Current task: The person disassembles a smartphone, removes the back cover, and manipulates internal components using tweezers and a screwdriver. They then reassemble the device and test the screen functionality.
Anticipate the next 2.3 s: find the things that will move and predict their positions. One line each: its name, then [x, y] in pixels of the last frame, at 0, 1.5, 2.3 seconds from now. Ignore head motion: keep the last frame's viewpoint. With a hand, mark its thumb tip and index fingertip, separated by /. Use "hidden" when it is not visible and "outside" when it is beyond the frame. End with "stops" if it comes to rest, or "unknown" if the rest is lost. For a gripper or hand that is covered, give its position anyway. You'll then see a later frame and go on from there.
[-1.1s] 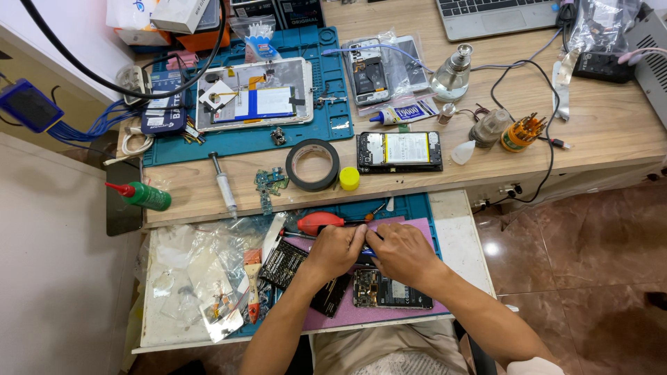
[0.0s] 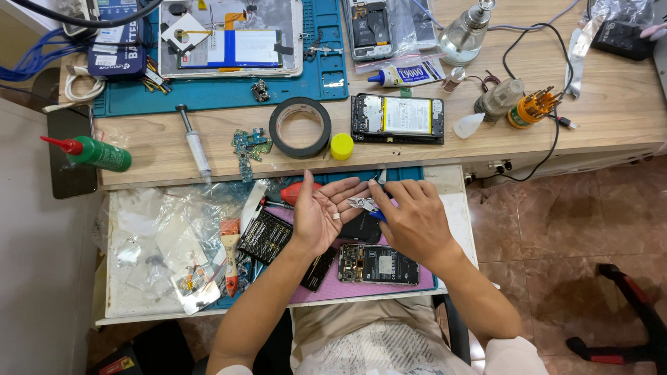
blue-handled cutting pliers: [370, 207] [433, 192] [401, 188]
left hand: [304, 170]/[359, 179] [396, 189]/[407, 181] [384, 183]/[385, 177]
right hand: [382, 213]/[371, 185] [449, 199]/[442, 165] [419, 188]/[403, 161]

